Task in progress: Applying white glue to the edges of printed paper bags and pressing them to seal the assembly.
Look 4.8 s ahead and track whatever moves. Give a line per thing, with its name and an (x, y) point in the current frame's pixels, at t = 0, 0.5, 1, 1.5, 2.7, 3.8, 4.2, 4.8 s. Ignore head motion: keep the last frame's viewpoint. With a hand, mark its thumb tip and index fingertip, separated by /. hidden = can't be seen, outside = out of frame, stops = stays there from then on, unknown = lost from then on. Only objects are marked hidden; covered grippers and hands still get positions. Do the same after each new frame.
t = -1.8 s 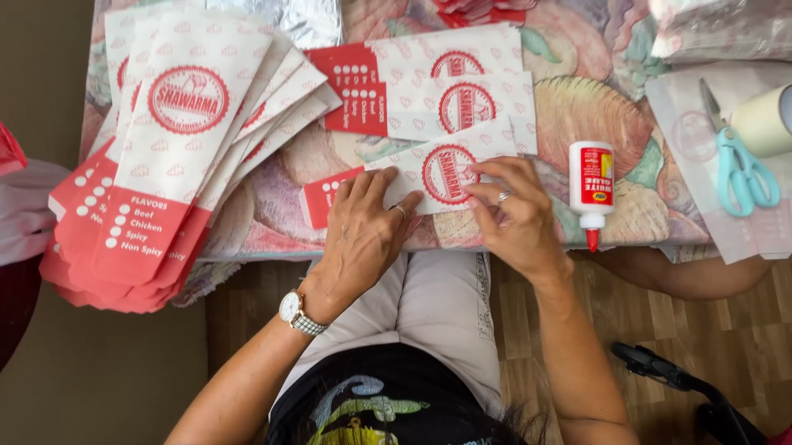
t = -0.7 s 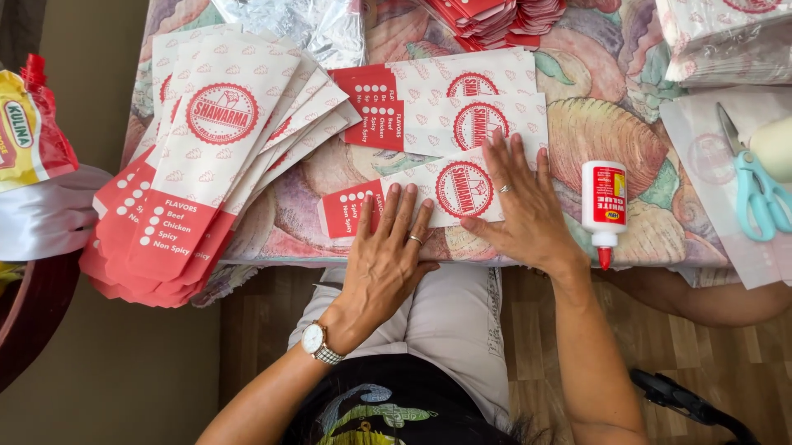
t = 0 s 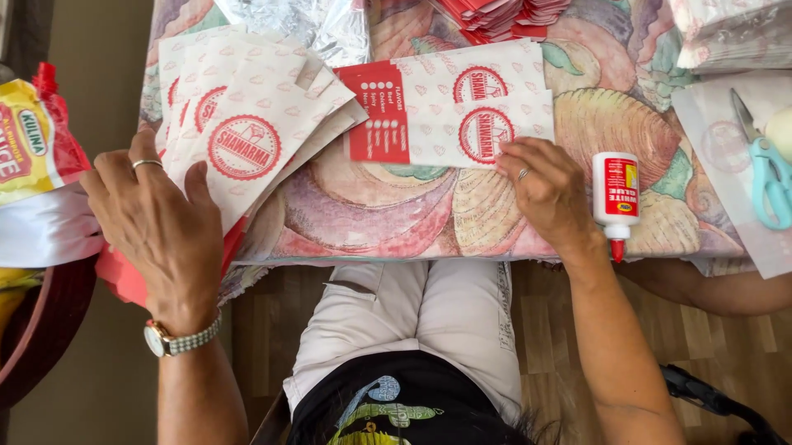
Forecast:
white glue bottle with red nozzle: (615, 198) (612, 197) (634, 192) (662, 192) (488, 212) (610, 192) (546, 201) (628, 186)
red and white shawarma paper bag: (449, 132) (447, 134) (441, 184) (441, 194) (428, 193) (434, 190) stops
left hand: (197, 165)/(144, 131) (412, 169)/(423, 134) (417, 226)/(409, 210) (399, 231)/(405, 207) (376, 191)/(378, 188) (380, 195)/(376, 198) (379, 194)/(376, 196) (403, 232)/(410, 225)
right hand: (501, 162)/(501, 160) (615, 186)/(640, 163) (637, 193)/(651, 179) (679, 195)/(708, 185) (488, 219)/(524, 205) (618, 191)/(659, 178) (549, 203)/(587, 200) (651, 156)/(668, 157)

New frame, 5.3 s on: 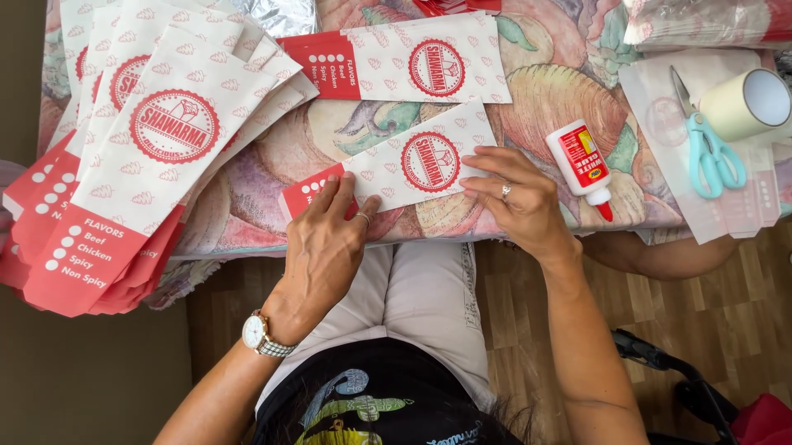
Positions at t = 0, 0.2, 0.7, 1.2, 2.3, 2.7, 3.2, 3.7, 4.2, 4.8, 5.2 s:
white glue bottle with red nozzle: (580, 163) (580, 163) (580, 163) (580, 163) (580, 163) (580, 163) (580, 163) (602, 181) (607, 197) (507, 206) (403, 209)
red and white shawarma paper bag: (396, 172) (396, 171) (395, 174) (397, 178) (371, 241) (149, 135) (154, 141) stops
red and white shawarma paper bag: (396, 66) (396, 66) (396, 66) (396, 66) (394, 71) (410, 105) (402, 189) (406, 187) (412, 186) (404, 185) (395, 174)
left hand: (362, 217)/(373, 204) (359, 216)/(371, 202) (381, 205)/(365, 188) (399, 190)/(362, 149) (339, 256)/(378, 214) (119, 125)/(35, 74) (400, 222)/(397, 191) (397, 209)/(388, 198) (389, 181)/(375, 183) (385, 168)/(376, 163) (382, 161)/(376, 162)
right hand: (463, 188)/(459, 186) (464, 183)/(461, 180) (401, 189)/(390, 155) (430, 201)/(435, 122) (450, 118)/(445, 81) (477, 120)/(464, 123) (475, 208)/(471, 198) (576, 193)/(613, 171) (599, 200)/(647, 171) (494, 214)/(530, 195) (397, 226)/(425, 203)

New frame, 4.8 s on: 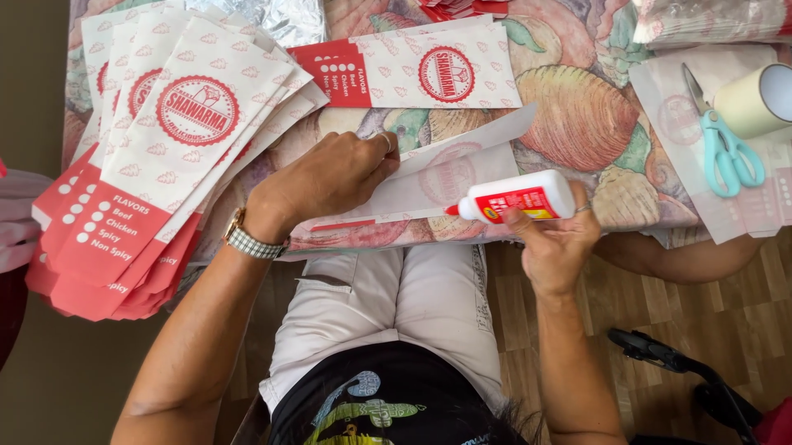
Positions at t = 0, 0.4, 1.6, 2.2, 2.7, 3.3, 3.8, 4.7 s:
white glue bottle with red nozzle: (516, 201) (414, 206) (597, 173) (591, 175) (593, 173) stops
red and white shawarma paper bag: (413, 183) (404, 172) (414, 186) (413, 185) (410, 185) (411, 184) (399, 232) (156, 136)
red and white shawarma paper bag: (406, 74) (406, 74) (406, 74) (406, 74) (406, 74) (406, 74) (406, 72) (411, 181)
left hand: (394, 167)/(385, 162) (391, 160)/(385, 161) (379, 201)/(385, 212) (385, 209)/(411, 195) (396, 233)/(410, 199) (423, 239)/(392, 167) (362, 251)/(360, 245) (368, 206)/(369, 180)
right hand: (503, 210)/(539, 190) (407, 224)/(434, 201) (596, 151)/(612, 144) (607, 163)/(638, 148) (456, 197)/(445, 153) (455, 202)/(453, 150) (471, 115)/(460, 92) (577, 172)/(581, 165)

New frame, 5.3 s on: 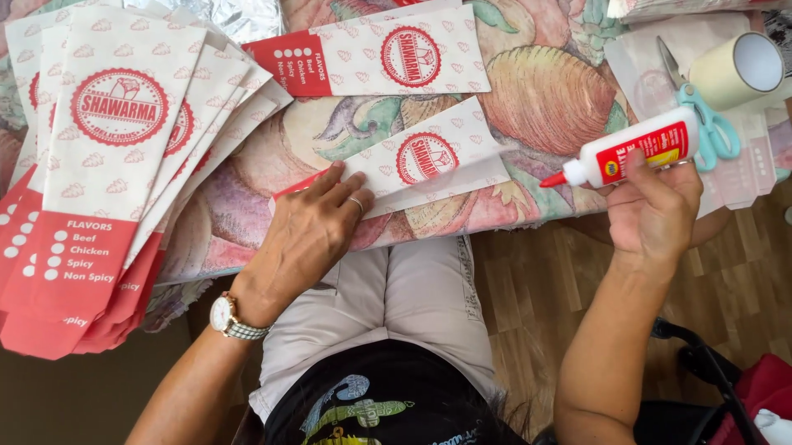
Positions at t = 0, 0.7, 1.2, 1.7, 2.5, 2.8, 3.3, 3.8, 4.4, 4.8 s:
white glue bottle with red nozzle: (631, 151) (544, 169) (422, 192) (394, 191) (553, 159) (558, 165) stops
red and white shawarma paper bag: (394, 174) (391, 172) (382, 167) (378, 159) (386, 178) (386, 177) (385, 178) (383, 179) (388, 178) (387, 202)
left hand: (357, 199)/(361, 201) (348, 171)/(332, 168) (347, 166)/(341, 166) (345, 159)/(340, 163) (378, 217)/(367, 211) (371, 216)/(379, 209) (364, 227)/(376, 209) (307, 269)/(316, 235) (395, 213)/(366, 152) (383, 252)/(388, 206)
right hand: (630, 153)/(654, 127) (542, 173)/(581, 163) (414, 205)/(447, 179) (388, 206)/(420, 168) (508, 152)/(503, 146) (455, 193)/(452, 193) (450, 183)/(446, 178) (404, 196)/(398, 133) (419, 196)/(432, 112) (446, 101)/(436, 68)

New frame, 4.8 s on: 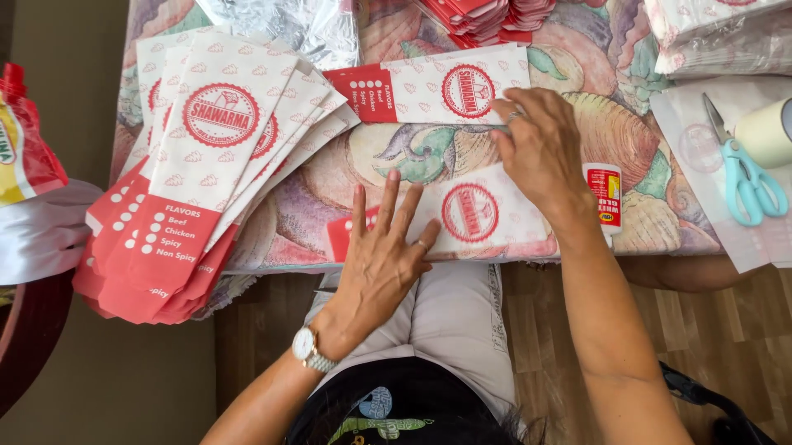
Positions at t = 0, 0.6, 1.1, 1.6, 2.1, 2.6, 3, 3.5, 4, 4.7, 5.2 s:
white glue bottle with red nozzle: (603, 201) (603, 201) (603, 201) (603, 201) (603, 201) (603, 201) (603, 201) (603, 201) (601, 205) (662, 198) (614, 211)
red and white shawarma paper bag: (434, 220) (224, 161) (235, 161) stops
red and white shawarma paper bag: (431, 94) (425, 200) (430, 212) (430, 206) (428, 207) (430, 209) (429, 212) (427, 212) (432, 210) stops
left hand: (426, 266)/(437, 224) (207, 161)/(157, 124) (417, 246)/(407, 240) (415, 242)/(409, 240) (415, 240)/(422, 245) (436, 232)/(429, 185) (362, 254)/(343, 208) (424, 229)/(422, 182) (435, 230)/(436, 217) (416, 215)/(426, 222) (436, 187)/(425, 188)
right hand: (497, 135)/(492, 105) (511, 232)/(474, 223) (515, 229)/(506, 226) (512, 227)/(509, 227) (480, 222)/(477, 212) (475, 233)/(477, 160) (477, 238)/(499, 150) (477, 238)/(496, 148) (604, 184)/(640, 167) (680, 200)/(690, 183) (605, 212)/(649, 202)

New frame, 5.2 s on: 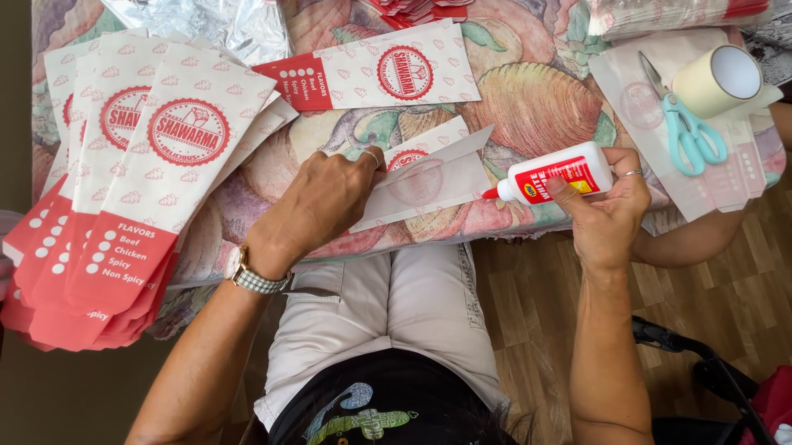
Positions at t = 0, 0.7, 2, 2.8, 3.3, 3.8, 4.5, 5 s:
white glue bottle with red nozzle: (554, 176) (387, 218) (398, 241) (528, 208) (533, 116) (533, 116) (533, 116) (574, 143)
red and white shawarma paper bag: (384, 192) (378, 185) (379, 190) (364, 201) (362, 208) (134, 172) stops
red and white shawarma paper bag: (366, 78) (366, 78) (366, 78) (366, 78) (366, 78) (383, 130) (381, 174) (385, 178)
left hand: (376, 172)/(367, 174) (371, 164)/(370, 161) (380, 244)/(384, 222) (293, 278)/(299, 241) (321, 237)/(322, 201) (123, 157)/(78, 129) (351, 194)/(354, 191) (343, 201)/(358, 190)
right hand: (548, 177)/(588, 163) (397, 218)/(427, 188) (435, 225)/(413, 193) (558, 195)/(542, 176) (491, 99)/(489, 84) (464, 138)/(443, 135) (462, 190)/(456, 189) (561, 176)/(592, 152)

